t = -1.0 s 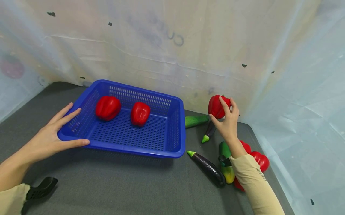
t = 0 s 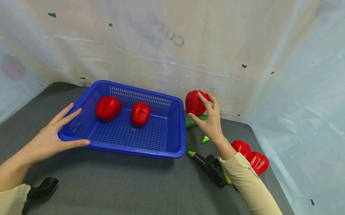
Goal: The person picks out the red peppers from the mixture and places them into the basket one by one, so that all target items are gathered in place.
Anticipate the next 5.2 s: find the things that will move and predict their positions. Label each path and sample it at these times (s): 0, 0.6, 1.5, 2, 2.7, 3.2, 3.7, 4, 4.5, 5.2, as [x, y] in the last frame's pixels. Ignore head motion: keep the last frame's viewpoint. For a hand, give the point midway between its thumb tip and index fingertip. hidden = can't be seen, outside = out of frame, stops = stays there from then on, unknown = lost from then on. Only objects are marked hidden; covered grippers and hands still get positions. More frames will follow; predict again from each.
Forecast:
red bell pepper: [196, 103] [184, 105] [171, 111] [167, 113] [162, 113] [157, 115] [154, 116] stops
right hand: [191, 104] [179, 105] [163, 111] [159, 112] [153, 111] [149, 112] [147, 114] [148, 115] [146, 111] [151, 105]

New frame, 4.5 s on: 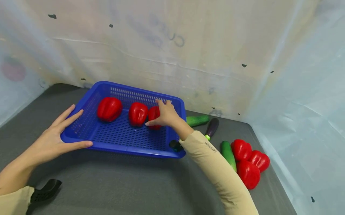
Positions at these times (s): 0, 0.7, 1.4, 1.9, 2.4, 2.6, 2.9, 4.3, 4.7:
right hand: [148, 111] [152, 106] [162, 110] [172, 114] [183, 120] [190, 123] [198, 126] [219, 140] [225, 143]

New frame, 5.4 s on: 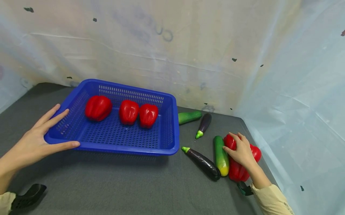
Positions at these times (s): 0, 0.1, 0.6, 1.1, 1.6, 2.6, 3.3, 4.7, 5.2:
red bell pepper: [233, 144] [233, 144] [234, 144] [233, 144] [232, 143] [229, 132] [220, 127] [199, 118] [193, 113]
right hand: [225, 141] [225, 141] [228, 143] [227, 143] [225, 142] [222, 131] [213, 127] [192, 119] [185, 114]

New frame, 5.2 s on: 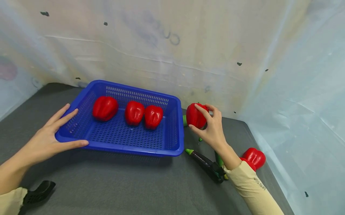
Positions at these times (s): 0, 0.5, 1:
red bell pepper: [197, 115] [190, 112] hidden
right hand: [190, 116] [183, 113] unknown

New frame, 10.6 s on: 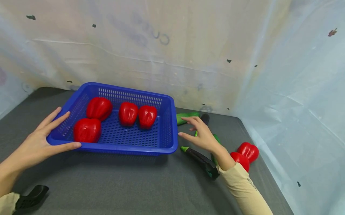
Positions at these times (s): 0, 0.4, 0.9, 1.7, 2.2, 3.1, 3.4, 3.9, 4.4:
right hand: [177, 127] [184, 129] [193, 132] [206, 138] [216, 143] [225, 153] [227, 157] [228, 162] [228, 158]

